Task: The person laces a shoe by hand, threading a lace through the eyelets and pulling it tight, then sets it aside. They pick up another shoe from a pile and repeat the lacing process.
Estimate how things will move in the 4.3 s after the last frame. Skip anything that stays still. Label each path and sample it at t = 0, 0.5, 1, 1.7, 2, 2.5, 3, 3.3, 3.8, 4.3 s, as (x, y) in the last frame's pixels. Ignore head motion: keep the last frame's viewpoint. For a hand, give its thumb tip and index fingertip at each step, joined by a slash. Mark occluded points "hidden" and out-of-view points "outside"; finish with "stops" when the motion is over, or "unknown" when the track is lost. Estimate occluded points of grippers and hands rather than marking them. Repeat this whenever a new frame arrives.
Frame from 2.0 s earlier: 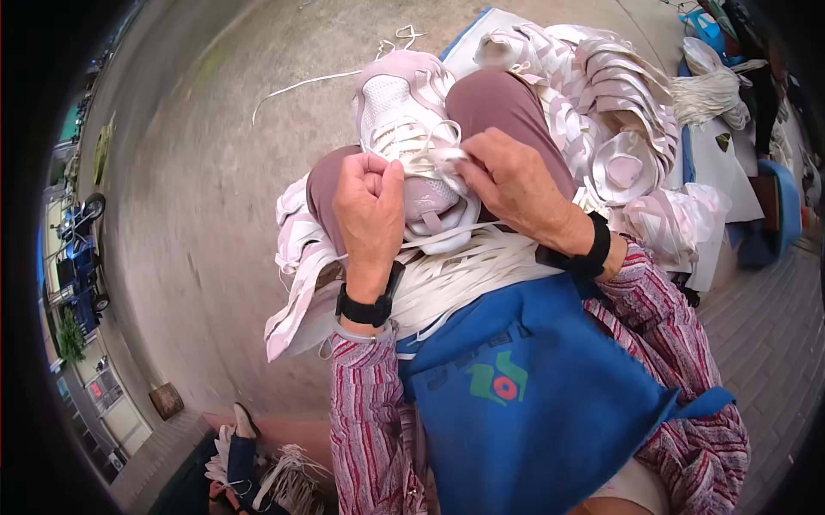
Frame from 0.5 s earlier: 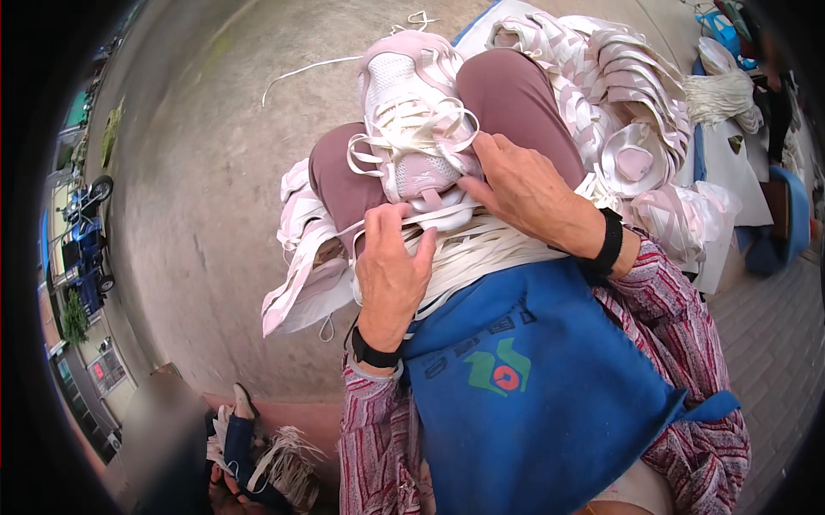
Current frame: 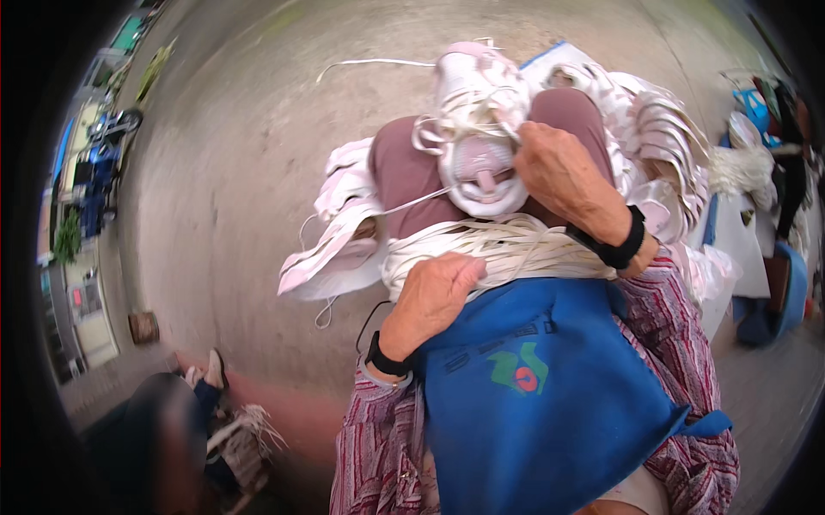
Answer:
pink and white shoe upper: (480, 129) (476, 135) (474, 141) (345, 131) (298, 147) (328, 160) (323, 181) (335, 163) stops
pink and white shoe upper: (335, 257) (336, 250) (326, 194) (335, 126) (318, 147) hidden hidden hidden hidden hidden
pink and white shoe upper: hidden hidden hidden hidden (480, 129) (480, 129) (483, 125) (494, 124) (495, 120) (487, 118)
left hand: (480, 265)/(477, 273) (351, 273)/(345, 275) (290, 221)/(304, 234) (287, 136)/(286, 159) (303, 170)/(299, 194) (283, 206)/(285, 202) (332, 189)/(329, 178) (411, 151)/(411, 135) (480, 178)/(456, 146) (469, 185)/(463, 128)
right hand: (527, 152)/(532, 150) (529, 126)/(525, 119) (524, 86)/(523, 96) (391, 44)/(402, 29) (348, 210)/(338, 170) (344, 222)/(332, 204) (509, 162)/(513, 138) (523, 169)/(537, 151) (523, 165)/(534, 145) (523, 179)/(524, 143)

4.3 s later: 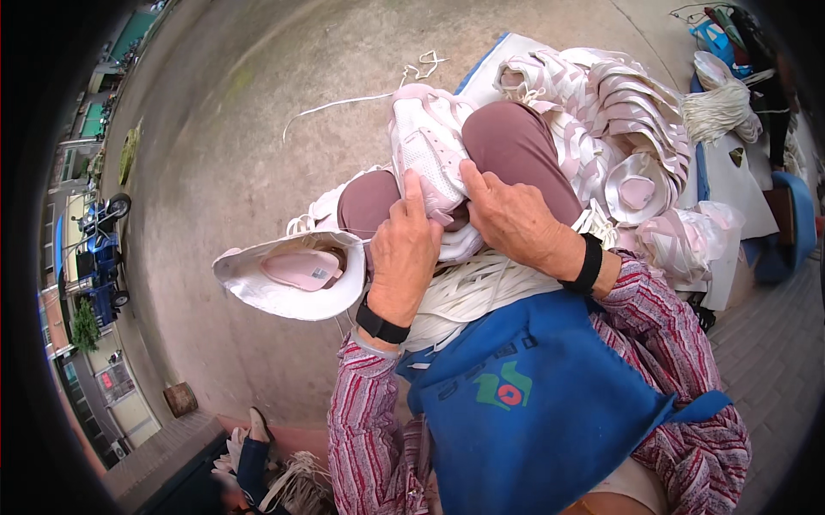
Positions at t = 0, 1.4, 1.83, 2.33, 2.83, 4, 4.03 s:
pink and white shoe upper: (429, 157) (433, 180) (433, 180) (433, 180) (433, 180) (429, 167) (427, 166)
left hand: (431, 226)/(408, 175) (443, 272)/(440, 264) (446, 256)/(448, 245) (470, 287)/(470, 276) (466, 285)/(463, 271) (433, 232)/(427, 186) (432, 233)/(427, 187)
right hand: (479, 209)/(472, 172) (489, 224)/(494, 215) (508, 238)/(512, 225) (491, 252)/(503, 232) (494, 263)/(493, 246) (488, 209)/(473, 170) (489, 210)/(473, 171)

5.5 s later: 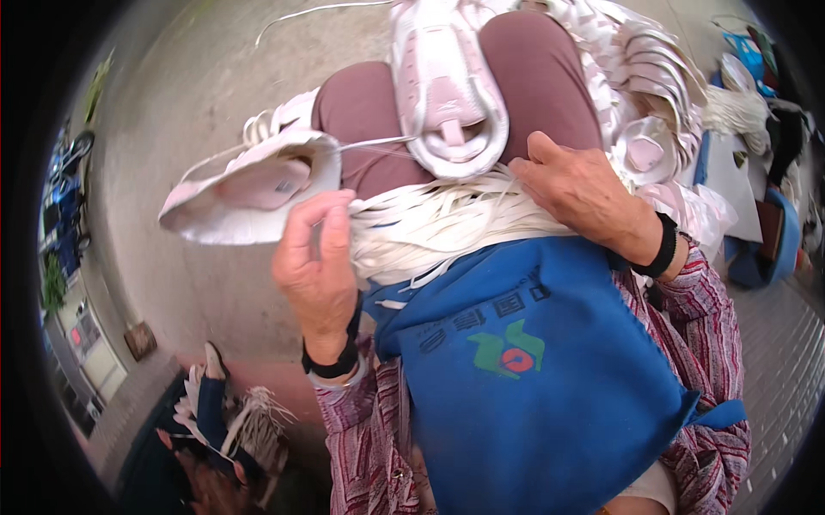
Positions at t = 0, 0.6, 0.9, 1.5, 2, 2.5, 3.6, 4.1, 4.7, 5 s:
pink and white shoe upper: (445, 88) (445, 88) (445, 88) (445, 88) (445, 88) (445, 88) (445, 88) (427, 74) (425, 64) (425, 64)
white flat shoelace: hidden (452, 120) (399, 114) (309, 109) (380, 98) (411, 98) (405, 95) (420, 104) (422, 93) (417, 95)
left hand: (334, 216)/(335, 202) (296, 263)/(309, 247) (119, 351)/(140, 373) unknown
right hand: (535, 183)/(541, 181) (636, 57)/(624, 41) (669, 42)/(659, 48) (491, 41)/(481, 29) (550, 17)/(524, 20) (598, 58)/(589, 36) (481, 30)/(458, 13) (458, 118)/(458, 67) (516, 62)/(509, 53) (463, 106)/(458, 80)

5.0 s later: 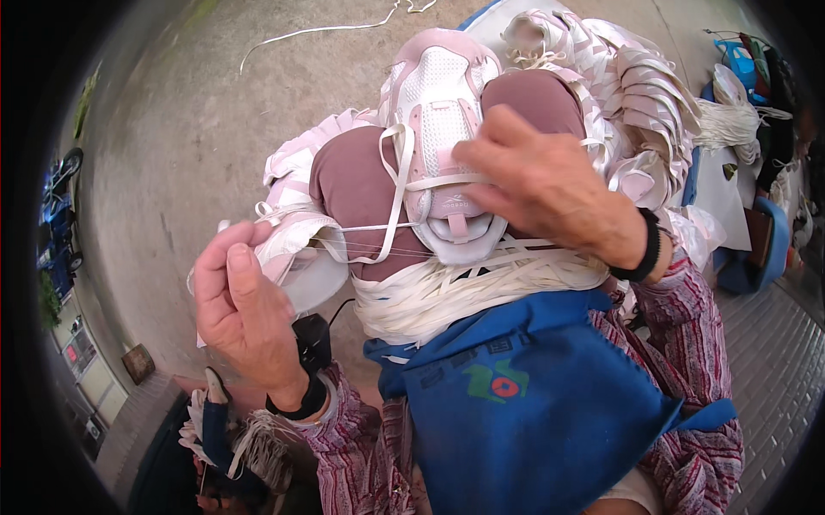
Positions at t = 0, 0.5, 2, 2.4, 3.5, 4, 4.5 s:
white flat shoelace: (438, 182) (454, 153) (465, 184) (467, 172) (479, 172) (472, 174) (472, 172)
left hand: (225, 255)/(230, 226) (249, 251)/(254, 222) (417, 153)/(408, 138) (422, 132)/(407, 110) (429, 134)/(417, 112) (433, 130)/(427, 111) (438, 117)/(436, 105)
right hand: (479, 183)/(476, 156) (612, 134)/(610, 123) (458, 127)/(466, 126) (479, 107)/(483, 110) (480, 107)/(483, 117) (478, 108)/(482, 116) (479, 106)/(484, 110)

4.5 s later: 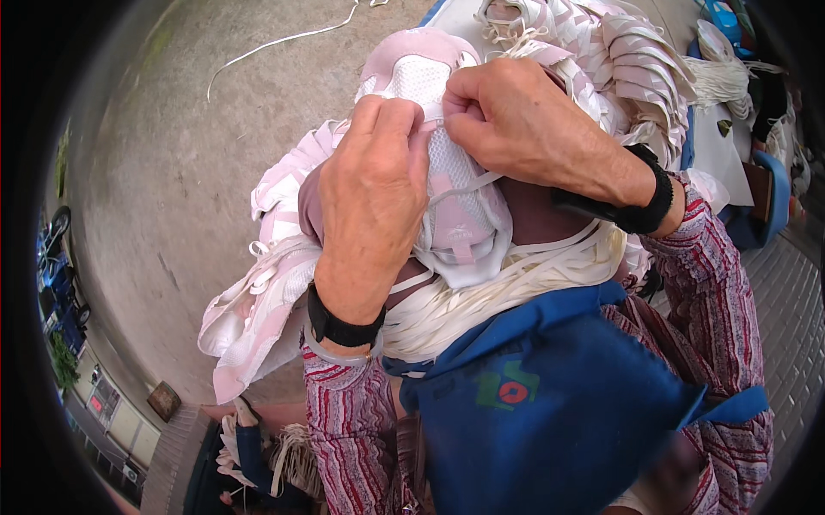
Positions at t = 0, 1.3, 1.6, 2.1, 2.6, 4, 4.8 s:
left hand: (419, 132)/(415, 119) (417, 135)/(411, 125) (415, 133)/(408, 123) (415, 131)/(409, 121) (416, 131)/(411, 122) (411, 154)/(392, 138) (415, 154)/(393, 132)
right hand: (464, 113)/(469, 114) (460, 121)/(469, 117) (455, 122)/(461, 115) (459, 123)/(456, 112) (462, 118)/(467, 108) (457, 120)/(452, 110) (471, 126)/(474, 113)

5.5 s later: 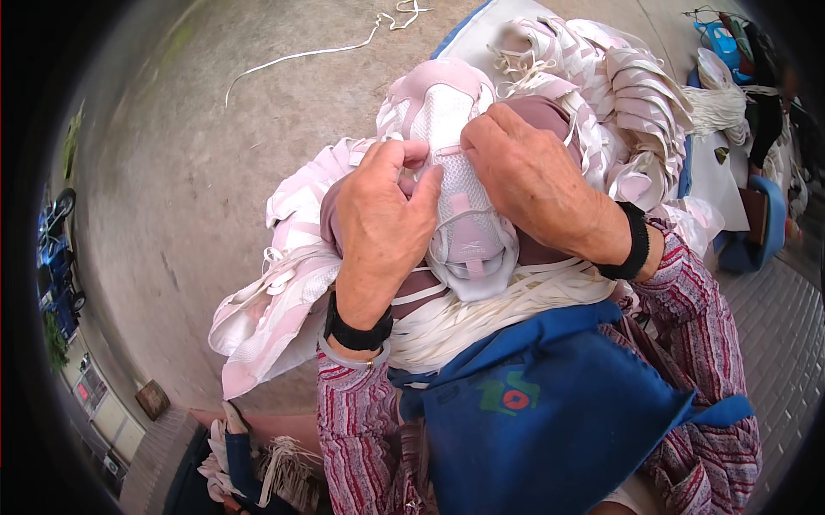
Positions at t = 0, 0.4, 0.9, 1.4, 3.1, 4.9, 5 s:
pink and white shoe upper: (455, 176) (451, 177) (444, 173) (439, 130) (405, 107) (437, 88) (439, 89)
white flat shoelace: (470, 212) (466, 214) (546, 148) (526, 137) (493, 122) (500, 101) (501, 104)
left hand: (436, 174)/(421, 156) (422, 160)/(416, 147) (407, 169)/(403, 164) (408, 172)/(389, 156) (345, 160)/(333, 159) (353, 142)/(335, 117) (364, 145)/(344, 123)
right hand: (483, 161)/(481, 147) (466, 156)/(465, 144) (443, 171)/(441, 160) (412, 183)/(415, 167) (445, 189)/(452, 180) (506, 120)/(502, 114) (495, 120)/(492, 114)

